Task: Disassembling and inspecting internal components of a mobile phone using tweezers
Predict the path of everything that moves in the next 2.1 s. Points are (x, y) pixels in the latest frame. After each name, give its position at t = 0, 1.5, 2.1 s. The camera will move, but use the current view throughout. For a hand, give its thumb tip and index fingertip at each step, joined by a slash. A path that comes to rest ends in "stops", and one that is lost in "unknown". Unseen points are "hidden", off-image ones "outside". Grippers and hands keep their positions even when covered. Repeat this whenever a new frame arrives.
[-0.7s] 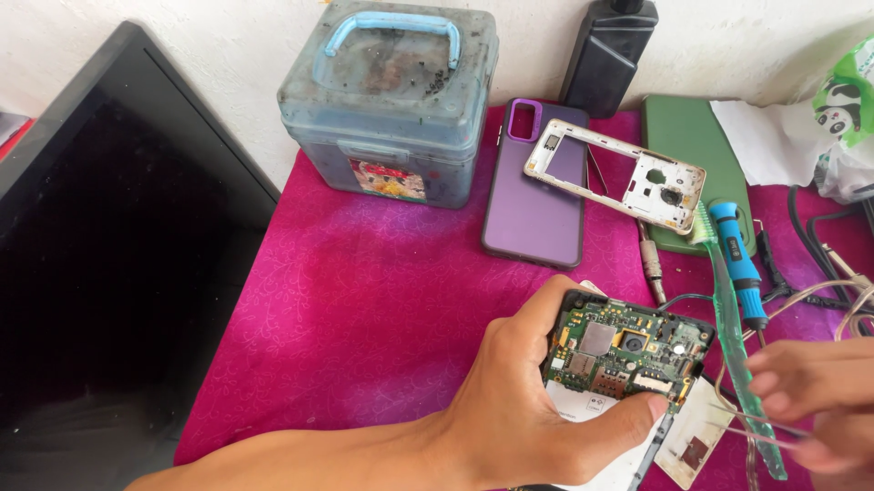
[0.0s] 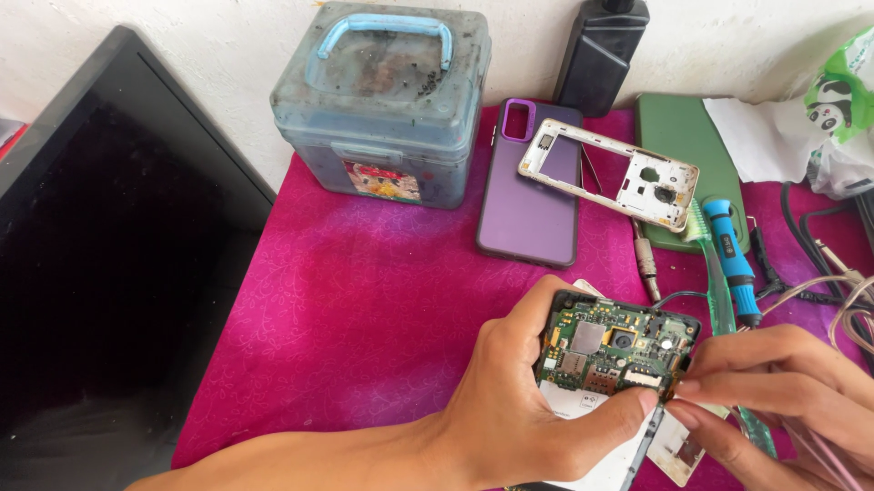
metal tweezers: (819, 449) hidden (818, 419)
left hand: (643, 398)/(597, 339) (643, 400)/(608, 334) (648, 411)/(615, 340)
right hand: (673, 419)/(679, 390) (674, 411)/(686, 395) (690, 420)/(688, 411)

